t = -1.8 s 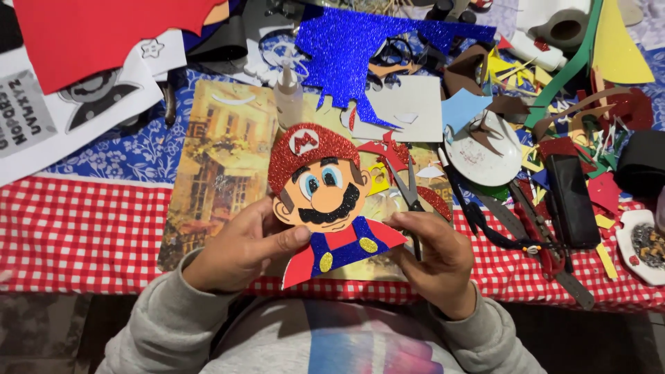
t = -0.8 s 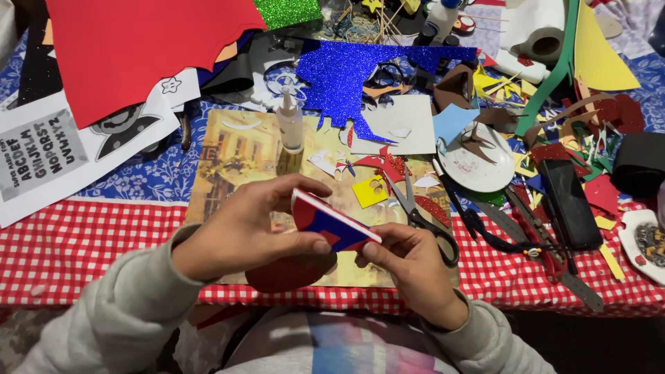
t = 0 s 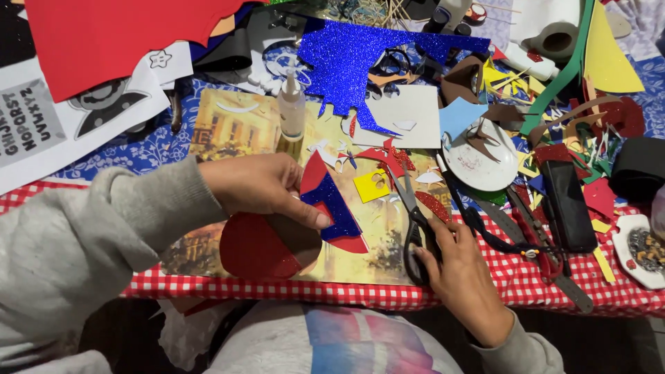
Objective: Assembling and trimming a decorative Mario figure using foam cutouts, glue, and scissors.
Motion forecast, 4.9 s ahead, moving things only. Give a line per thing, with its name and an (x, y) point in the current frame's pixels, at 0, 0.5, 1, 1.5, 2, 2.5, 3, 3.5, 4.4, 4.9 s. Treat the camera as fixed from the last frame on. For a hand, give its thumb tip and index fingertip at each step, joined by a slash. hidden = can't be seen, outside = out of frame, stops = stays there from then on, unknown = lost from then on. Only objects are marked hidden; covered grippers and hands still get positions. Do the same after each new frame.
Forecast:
Mario foam figure: (296, 226) (289, 225) (294, 225) (296, 222) (297, 224) (300, 225) (303, 232) (307, 235) (313, 243) (312, 247)
black-handled scissors: (415, 216) (419, 230) (409, 269) (381, 287) (381, 282) stops
left hand: (323, 225)/(321, 228) (321, 224)/(312, 228) (321, 224)/(317, 230) (322, 221)/(321, 225) (325, 224)/(310, 228) (326, 225)/(313, 231) (330, 233)/(323, 237) (329, 233)/(300, 237) (335, 243)/(323, 247) (335, 246)/(327, 249)
right hand: (419, 250)/(433, 219) (429, 260)/(433, 231) (403, 309)/(399, 276) (390, 329)/(365, 289) (378, 327)/(368, 286) (373, 316)/(372, 290) (365, 306)/(367, 287) (366, 299)/(370, 285) (369, 299)/(369, 288) (368, 292)/(370, 281)

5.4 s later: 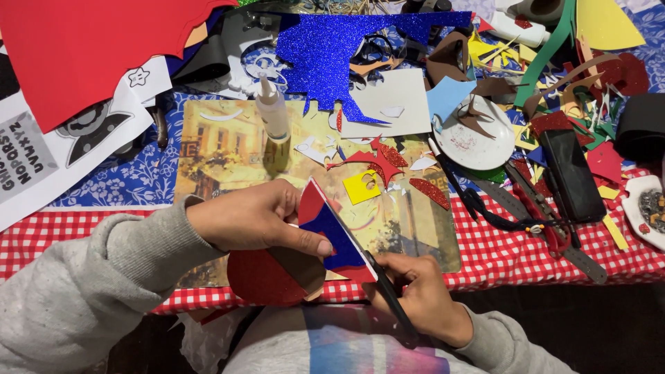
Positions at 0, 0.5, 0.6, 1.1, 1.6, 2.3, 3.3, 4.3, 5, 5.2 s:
Mario foam figure: (303, 255) (307, 257) (308, 260) (314, 210) (288, 179) (304, 188) (312, 198) (308, 197) (345, 167) (328, 170)
black-handled scissors: (379, 276) (380, 276) (380, 273) (421, 208) (436, 192) (436, 169) (417, 255) (426, 220) (423, 190) (404, 186)
left hand: (324, 252)/(320, 255) (328, 258)/(320, 262) (331, 262)/(330, 262) (314, 235)/(332, 218) (295, 215)/(322, 215) (298, 237)/(333, 222) (304, 256)/(333, 246) (296, 250)/(328, 241) (263, 213)/(275, 181) (294, 222)/(302, 200)
right hand: (366, 290)/(364, 272) (366, 290)/(365, 270) (368, 293)/(365, 269) (402, 238)/(397, 230) (404, 218)/(405, 201) (393, 203)/(390, 183) (371, 269)/(385, 225) (379, 256)/(399, 204) (360, 221)/(368, 192) (355, 219)/(364, 194)

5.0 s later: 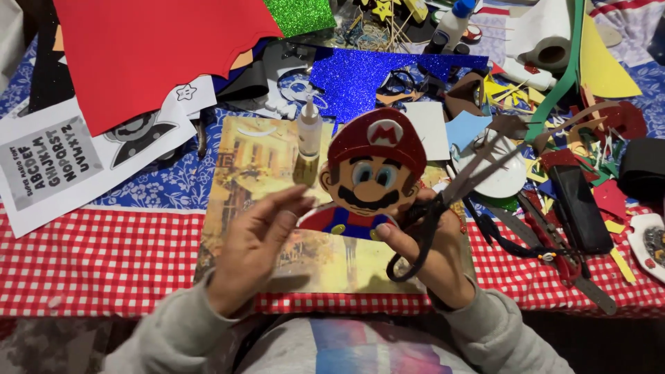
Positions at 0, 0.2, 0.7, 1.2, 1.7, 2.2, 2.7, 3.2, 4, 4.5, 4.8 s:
Mario foam figure: (369, 182) (352, 184) (268, 184) (249, 192) (245, 193) (247, 189) (245, 195) (255, 193) (331, 189) (337, 191) (337, 190)
black-handled scissors: (439, 205) (419, 202) (412, 226) (429, 225) (425, 222) (423, 219) (420, 214) (450, 222) stops
left hand: (295, 217)/(305, 190) (319, 229)/(325, 210) (233, 214)/(253, 213) (223, 220)/(219, 211) (250, 212)/(237, 181) (263, 217)/(234, 171) (211, 221)/(192, 210) (238, 234)/(221, 221) (291, 236)/(284, 220) (300, 246)/(295, 216) (301, 246)/(296, 219)
right hand: (381, 231)/(388, 205) (374, 230)/(383, 207) (420, 258)/(418, 223) (447, 253)/(446, 219) (447, 248)/(445, 215) (444, 244)/(444, 212) (442, 237)/(445, 211) (421, 239)/(423, 226) (364, 207)/(364, 171) (363, 201)/(358, 187) (366, 199)/(358, 185)

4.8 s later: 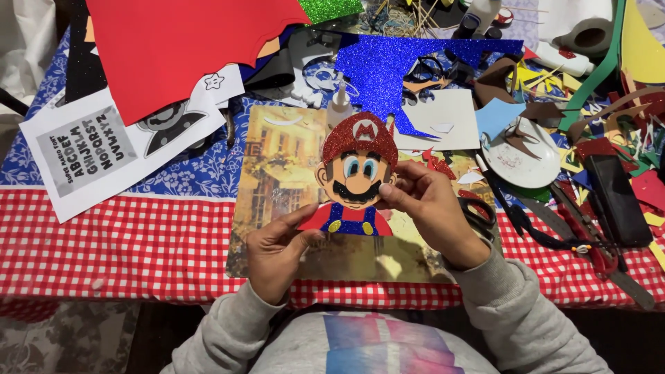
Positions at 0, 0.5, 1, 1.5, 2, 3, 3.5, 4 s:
Mario foam figure: (353, 179) (358, 175) (358, 174) (355, 179) (253, 169) (247, 156) (251, 155) (268, 149)
blue glitter foam sheet: (380, 71) (380, 71) (380, 71) (380, 71) (380, 71) (385, 54) (374, 74) (374, 74)
curved peach foam scrap: (420, 85) (420, 85) (420, 85) (420, 85) (420, 85) (477, 34) outside (465, 21)
thin black foam outline loop: hidden hidden hidden hidden hidden hidden (449, 38) (409, 73)
left hand: (317, 235)/(312, 208) (313, 231)/(308, 207) (314, 232)/(307, 213) (318, 232)/(308, 197) (226, 215)/(225, 205) (214, 196)/(216, 187) (210, 200)/(216, 189) (222, 198)/(231, 188)
right hand: (384, 188)/(376, 173) (389, 184)/(380, 168) (391, 184)/(380, 168) (386, 187)/(381, 172) (423, 192)/(418, 200) (455, 42)/(455, 38) (464, 74)/(463, 70) outside

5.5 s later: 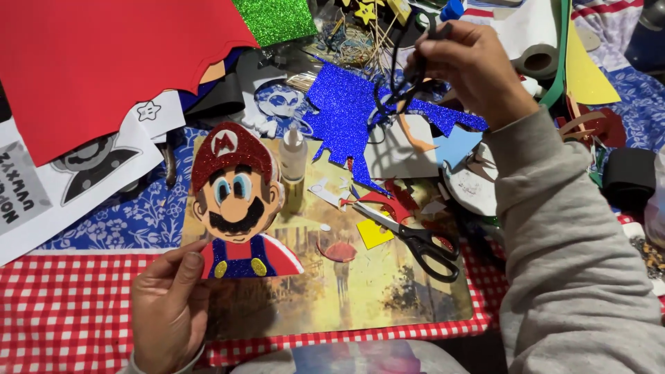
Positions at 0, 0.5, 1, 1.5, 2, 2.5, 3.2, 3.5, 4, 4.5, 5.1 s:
Mario foam figure: (237, 206) (246, 210) (238, 206) (260, 208) (271, 204) (281, 202) (280, 205) (278, 203) (280, 205) (287, 201) (281, 210)
black foam strip: (416, 68) (464, 57) (492, 60) (469, 286) (362, 286) (391, 262) (333, 292) (305, 279) (335, 250) (427, 176) (423, 285)
thin black foam outline loop: (384, 104) (417, 70) (389, 160) stops
left hand: (190, 257)/(199, 245) (197, 263)/(208, 249) (188, 264)/(201, 251) (219, 265)/(236, 252) (255, 269)/(257, 250) (265, 265)/(267, 247) (264, 266)/(268, 247) (263, 264)/(266, 246) (256, 264)/(263, 246) (251, 259)/(260, 245) (259, 262)/(261, 245)
right hand: (427, 48)/(420, 41) (485, 11)/(488, 9) (469, 11)/(471, 12) (505, 301)/(470, 279) (382, 239)/(368, 248) (407, 276)/(419, 270) (364, 306)/(343, 292) (322, 348)/(309, 333) (303, 317)/(290, 303) (431, 206)/(422, 197) (430, 256)/(397, 244)

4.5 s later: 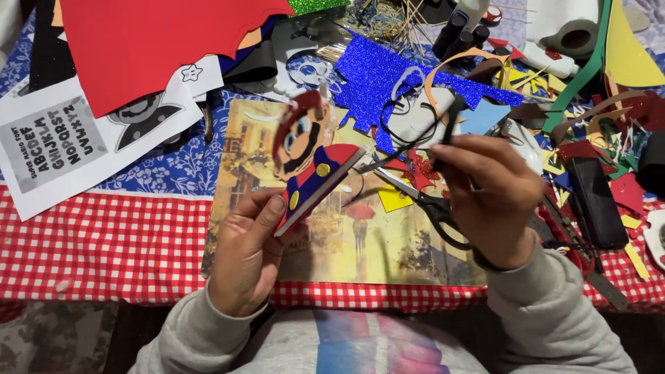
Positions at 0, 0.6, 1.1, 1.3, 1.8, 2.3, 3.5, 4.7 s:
Mario foam figure: (309, 154) (303, 160) (293, 160) (296, 161) (295, 155) (305, 161) (329, 209) (329, 223)
black foam strip: (442, 130) (430, 224) (416, 234) (375, 226) (351, 241) (366, 245) (407, 262) (455, 224)
left hand: (273, 203)/(282, 193) (280, 204)/(283, 192) (286, 211)/(286, 195) (292, 216)/(291, 199) (298, 220)/(293, 203) (308, 229)/(302, 208) (320, 248)/(307, 211) (292, 254)/(295, 245)
right hand: (445, 162)/(436, 148) (439, 200)/(406, 183) (414, 198)/(405, 185) (389, 217)/(395, 210) (360, 231)/(353, 220) (361, 219)/(351, 210) (395, 212)/(412, 185) (434, 219)/(394, 210)

